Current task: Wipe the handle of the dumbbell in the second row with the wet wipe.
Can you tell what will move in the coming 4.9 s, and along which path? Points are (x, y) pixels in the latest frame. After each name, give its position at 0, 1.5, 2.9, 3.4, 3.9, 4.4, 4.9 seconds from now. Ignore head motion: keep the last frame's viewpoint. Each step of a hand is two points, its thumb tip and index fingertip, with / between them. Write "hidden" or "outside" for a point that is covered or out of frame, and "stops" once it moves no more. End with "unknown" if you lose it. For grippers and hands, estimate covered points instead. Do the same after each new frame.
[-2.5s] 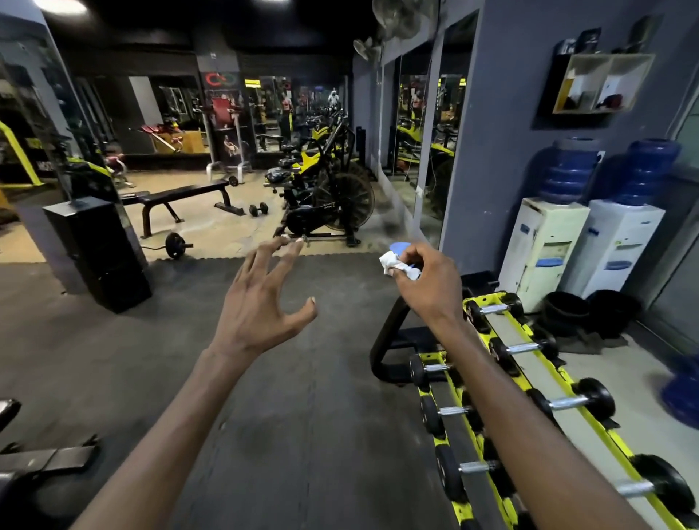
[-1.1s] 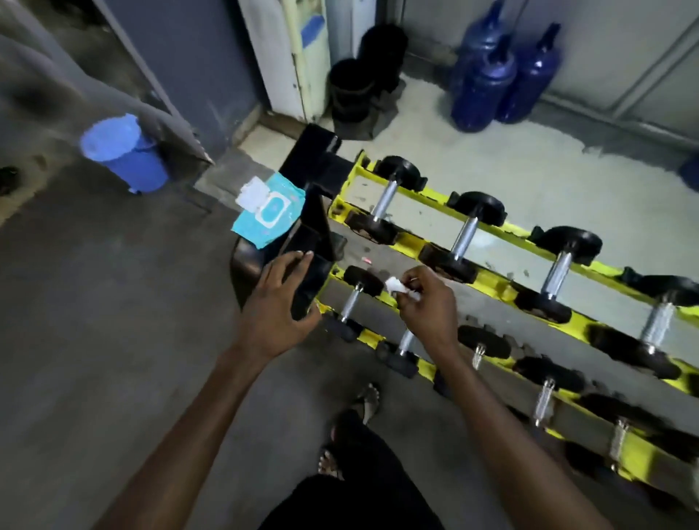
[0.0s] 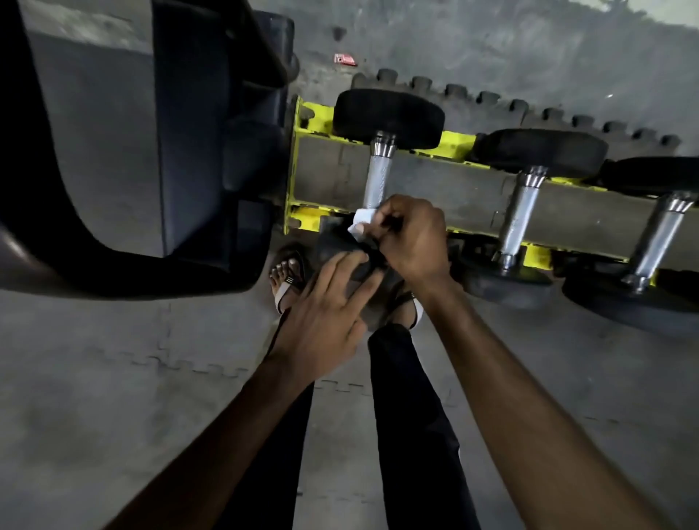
white wet wipe: (362, 223) (383, 171) (368, 167) (366, 171) (364, 175) (380, 167) (390, 166)
right hand: (361, 225)/(376, 225) (386, 155)/(386, 172) (390, 183)/(366, 155) unknown

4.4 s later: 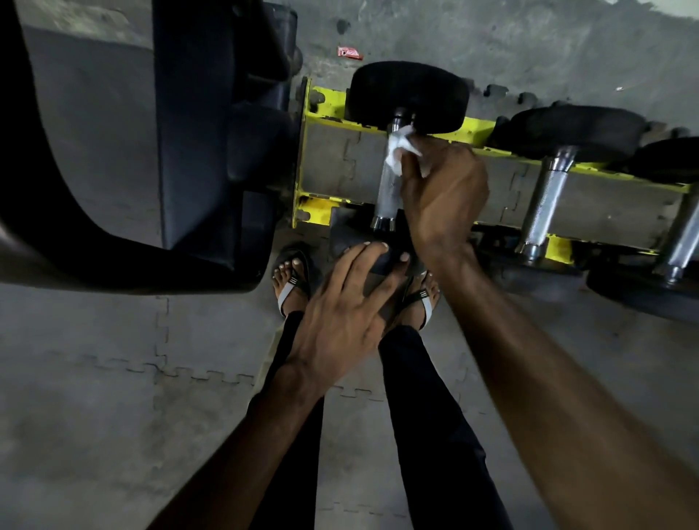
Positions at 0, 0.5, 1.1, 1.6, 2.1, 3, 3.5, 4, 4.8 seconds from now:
white wet wipe: (400, 148) (405, 152) (401, 213) (403, 175) (392, 147) (387, 150) (385, 218) (406, 143) (390, 204)
right hand: (405, 142)/(407, 135) (415, 149)/(396, 137) (404, 226)/(411, 231) (405, 154)/(398, 175) (418, 138)/(383, 136) (389, 133)/(426, 141) (386, 217)/(405, 217) (413, 132)/(389, 136) (377, 218)/(418, 237)

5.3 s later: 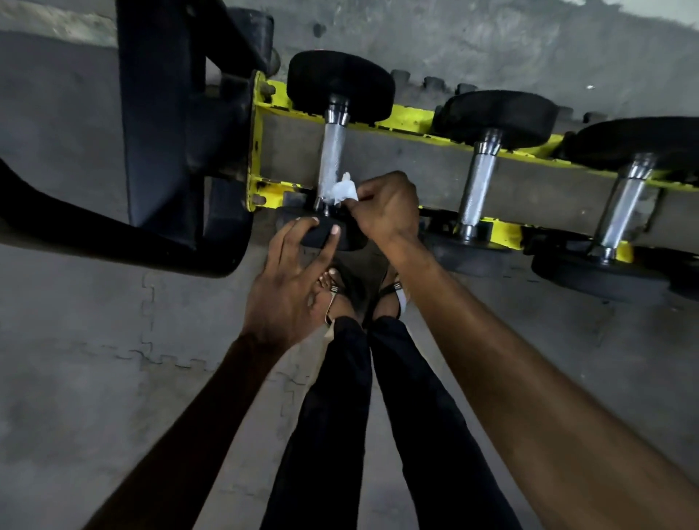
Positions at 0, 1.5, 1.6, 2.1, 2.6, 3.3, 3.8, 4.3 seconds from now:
white wet wipe: (342, 190) (478, 156) (478, 160) (481, 163) (453, 219) (490, 167) (465, 174) (461, 214)
left hand: (314, 284)/(328, 232) (449, 315)/(481, 265) (450, 314)/(482, 268) (452, 312)/(481, 261) (452, 313)/(482, 262) (458, 311)/(483, 265) stops
right hand: (341, 200)/(354, 209) (482, 144)/(506, 156) (482, 148)/(501, 159) (489, 159)/(487, 165) (478, 216)/(466, 221) (504, 161)/(500, 155) (479, 163)/(473, 167) (472, 198)/(470, 196)

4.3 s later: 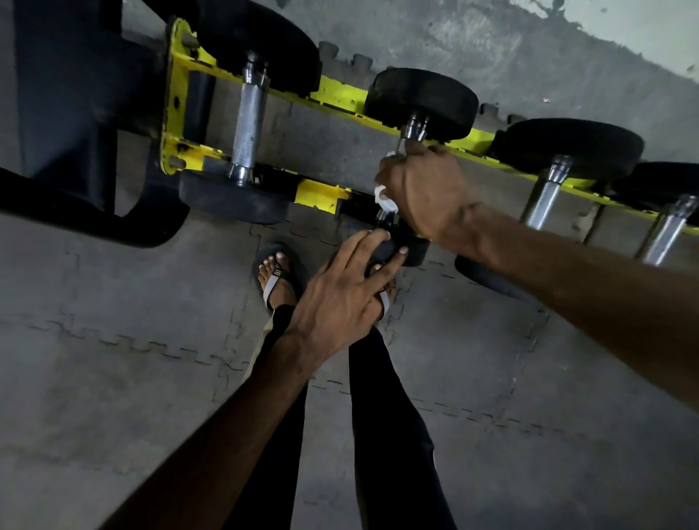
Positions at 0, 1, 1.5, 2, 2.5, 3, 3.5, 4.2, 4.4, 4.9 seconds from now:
white wet wipe: (384, 198) (421, 146) (392, 154) (387, 191) (394, 210) (437, 212) (526, 246) (548, 212) (548, 199) (559, 183)
left hand: (368, 293)/(396, 250) (365, 294)/(396, 249) (365, 293)/(399, 247) (372, 296)/(403, 249) (366, 297)/(400, 249) (397, 325)/(424, 268) (508, 353)/(542, 297) (505, 350)/(535, 309) (504, 348)/(529, 308) (506, 343)/(542, 292)
right hand: (395, 182)/(394, 180) (426, 135)/(424, 141) (411, 170)/(398, 156) (395, 200)/(386, 204) (392, 214)/(402, 219) (437, 209)/(449, 214) (518, 247)/(542, 248) (547, 205)/(563, 214) (554, 188)/(563, 199) (563, 178)/(565, 183)

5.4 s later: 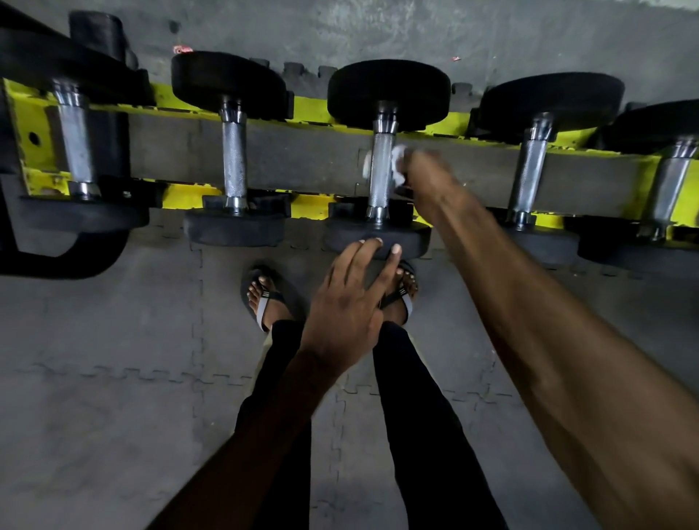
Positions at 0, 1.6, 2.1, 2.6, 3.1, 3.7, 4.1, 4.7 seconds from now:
white wet wipe: (391, 165) hidden (381, 151) (396, 135) (386, 195) (377, 190) (396, 129) (398, 142)
left hand: (370, 306)/(388, 246) (370, 306)/(390, 246) (371, 305)/(389, 250) (370, 302)/(387, 245) (370, 303)/(389, 245) (368, 307)/(384, 264) (369, 303)/(388, 246) (377, 294)/(388, 244)

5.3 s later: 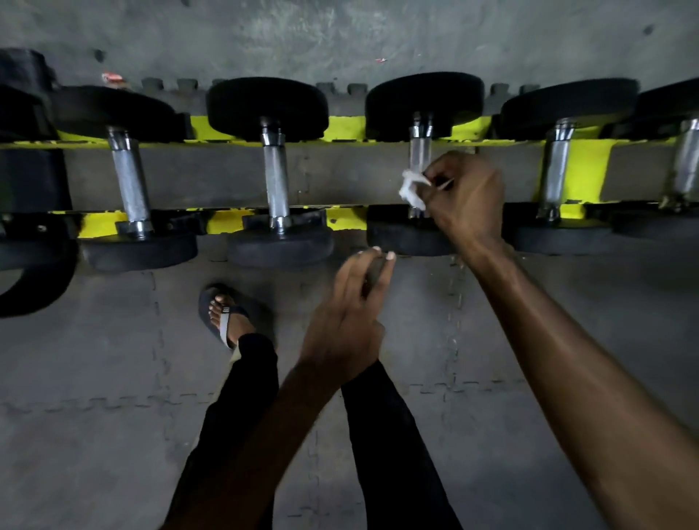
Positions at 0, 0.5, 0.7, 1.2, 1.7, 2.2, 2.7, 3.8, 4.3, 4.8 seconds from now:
white wet wipe: (413, 188) (405, 204) (406, 180) (414, 170) (417, 142) (430, 140) (414, 207) (422, 158) (411, 163) (407, 182)
left hand: (368, 318)/(383, 255) (404, 311)/(426, 253) (408, 307)/(430, 251) (426, 290)/(429, 249) (419, 294)/(430, 246) (424, 289)/(428, 246) (416, 295)/(428, 246) stops
right hand: (409, 174)/(426, 185) (399, 207)/(421, 203) (398, 177)/(422, 177) (413, 172)/(427, 170) (427, 136)/(414, 137) (428, 136)/(441, 132) (409, 214)/(430, 207) (434, 158)/(429, 156) (422, 154)/(416, 156) (421, 167)/(423, 157)

